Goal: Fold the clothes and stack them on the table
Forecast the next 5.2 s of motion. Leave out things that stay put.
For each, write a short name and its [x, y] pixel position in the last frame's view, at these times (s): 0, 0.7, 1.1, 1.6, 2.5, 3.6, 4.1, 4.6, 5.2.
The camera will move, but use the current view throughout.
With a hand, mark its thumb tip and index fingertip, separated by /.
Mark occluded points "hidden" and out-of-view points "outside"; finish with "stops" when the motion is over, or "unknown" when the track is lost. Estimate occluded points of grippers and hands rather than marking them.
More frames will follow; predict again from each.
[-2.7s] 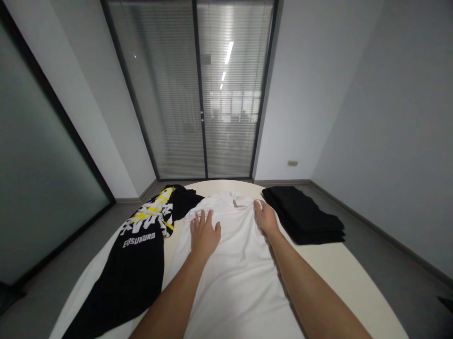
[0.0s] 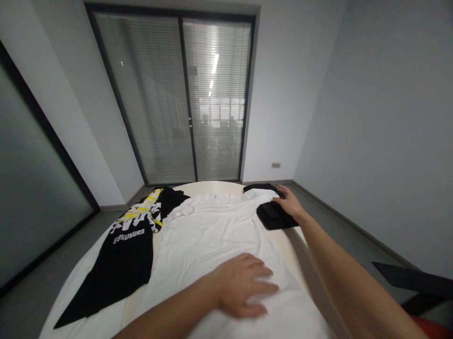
white T-shirt: [221, 254] [218, 255] [218, 253] [216, 251] [213, 255] [209, 261] [208, 265] [205, 264] [205, 262]
left hand: [263, 304]/[276, 283] [261, 331]/[271, 285] outside/[272, 293] [247, 277]/[252, 257] [163, 209]/[166, 206] [183, 242]/[177, 226] [218, 261]/[223, 248] outside outside
right hand: [273, 197]/[277, 186] [269, 200]/[272, 195] [277, 189]/[281, 183] [273, 196]/[273, 189] [194, 230]/[201, 215] [233, 221]/[233, 214] [234, 222]/[233, 217] [231, 230]/[232, 219] [240, 220]/[233, 216]

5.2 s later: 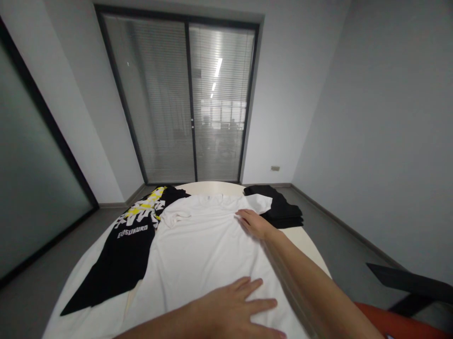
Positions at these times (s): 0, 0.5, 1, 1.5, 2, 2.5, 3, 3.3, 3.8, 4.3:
white T-shirt: [208, 257] [210, 257] [210, 256] [208, 255] [208, 246] [209, 243] [207, 243] [208, 245] stops
left hand: outside outside/[310, 335] outside/[297, 314] [228, 237]/[227, 226] [226, 237]/[224, 222] stops
right hand: [241, 219]/[235, 216] [254, 220]/[245, 219] [249, 223]/[245, 222] [243, 208]/[240, 207] [237, 199]/[235, 198] [239, 193]/[239, 193] [213, 201]/[214, 201] [210, 206]/[211, 206] [222, 199]/[220, 200] [224, 198]/[223, 195]

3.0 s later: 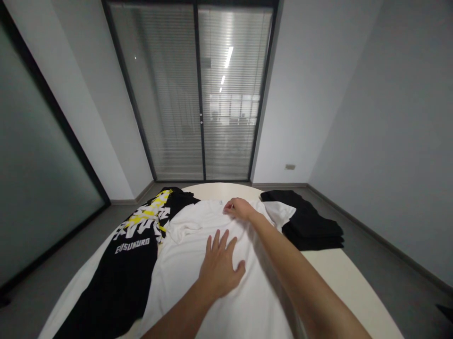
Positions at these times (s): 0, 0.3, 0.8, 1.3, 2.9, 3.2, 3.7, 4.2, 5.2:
white T-shirt: [219, 266] [220, 268] [219, 268] [220, 267] [221, 276] [221, 280] stops
right hand: [226, 210]/[226, 210] [222, 217]/[223, 216] [236, 208]/[234, 208] [238, 206]/[237, 203] [284, 213]/[294, 213] [289, 219]/[297, 219] [290, 217]/[291, 216] [299, 211]/[298, 209] [298, 210]/[296, 207]

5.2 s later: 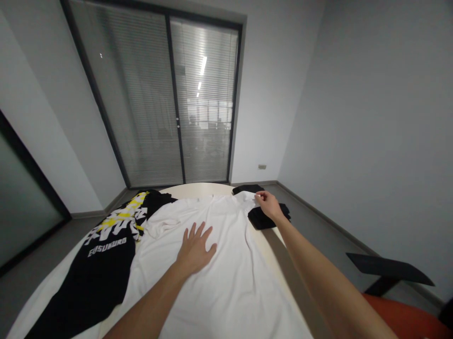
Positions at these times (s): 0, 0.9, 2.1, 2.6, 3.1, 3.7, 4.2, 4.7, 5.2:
white T-shirt: [198, 263] [198, 262] [203, 255] stops
right hand: [257, 197]/[256, 195] [254, 201]/[256, 197] [254, 198]/[251, 192] [251, 197]/[250, 186] [253, 199]/[251, 188] stops

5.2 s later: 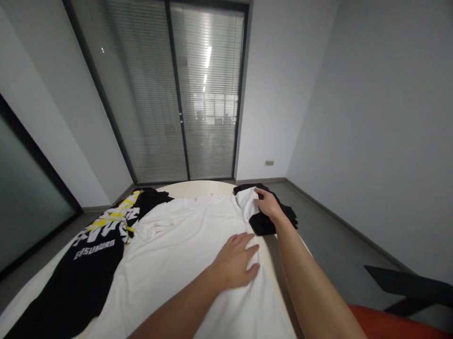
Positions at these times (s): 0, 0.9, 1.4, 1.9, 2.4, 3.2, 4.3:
white T-shirt: [196, 263] [197, 262] [197, 262] [197, 260] [195, 266] [190, 274] [194, 272]
left hand: [259, 267]/[261, 247] [223, 233]/[221, 222] [221, 233]/[217, 217] [223, 233]/[219, 218] [223, 242]/[219, 223] [224, 263]/[222, 239] unknown
right hand: [256, 200]/[254, 189] [236, 210]/[229, 195] [228, 210]/[224, 200] [222, 219]/[223, 209] [222, 220]/[223, 209] [226, 232]/[223, 221] [248, 235]/[254, 239]

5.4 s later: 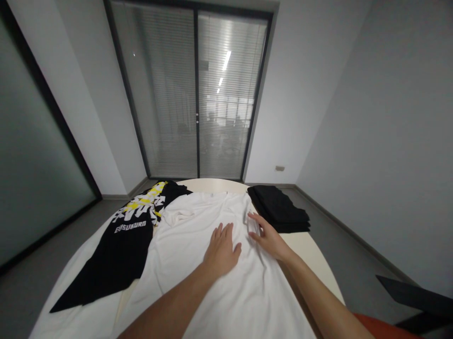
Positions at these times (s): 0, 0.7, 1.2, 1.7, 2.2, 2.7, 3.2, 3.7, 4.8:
white T-shirt: [211, 258] [206, 257] [205, 257] [203, 257] [200, 258] [200, 257] [197, 253] [198, 248] [196, 247]
left hand: [238, 244]/[232, 224] [235, 241]/[233, 222] [233, 238]/[234, 222] [234, 235]/[236, 227] [232, 233]/[231, 226] [232, 242]/[231, 227] [230, 242]/[233, 229] [229, 239]/[232, 231] [221, 240]/[228, 226]
right hand: [251, 232]/[248, 214] [243, 243]/[235, 226] [242, 234]/[237, 229] [246, 265]/[252, 260] [251, 293]/[236, 281] [242, 244]/[238, 242] [234, 204]/[236, 206] [231, 198]/[234, 199] [223, 197]/[220, 196]

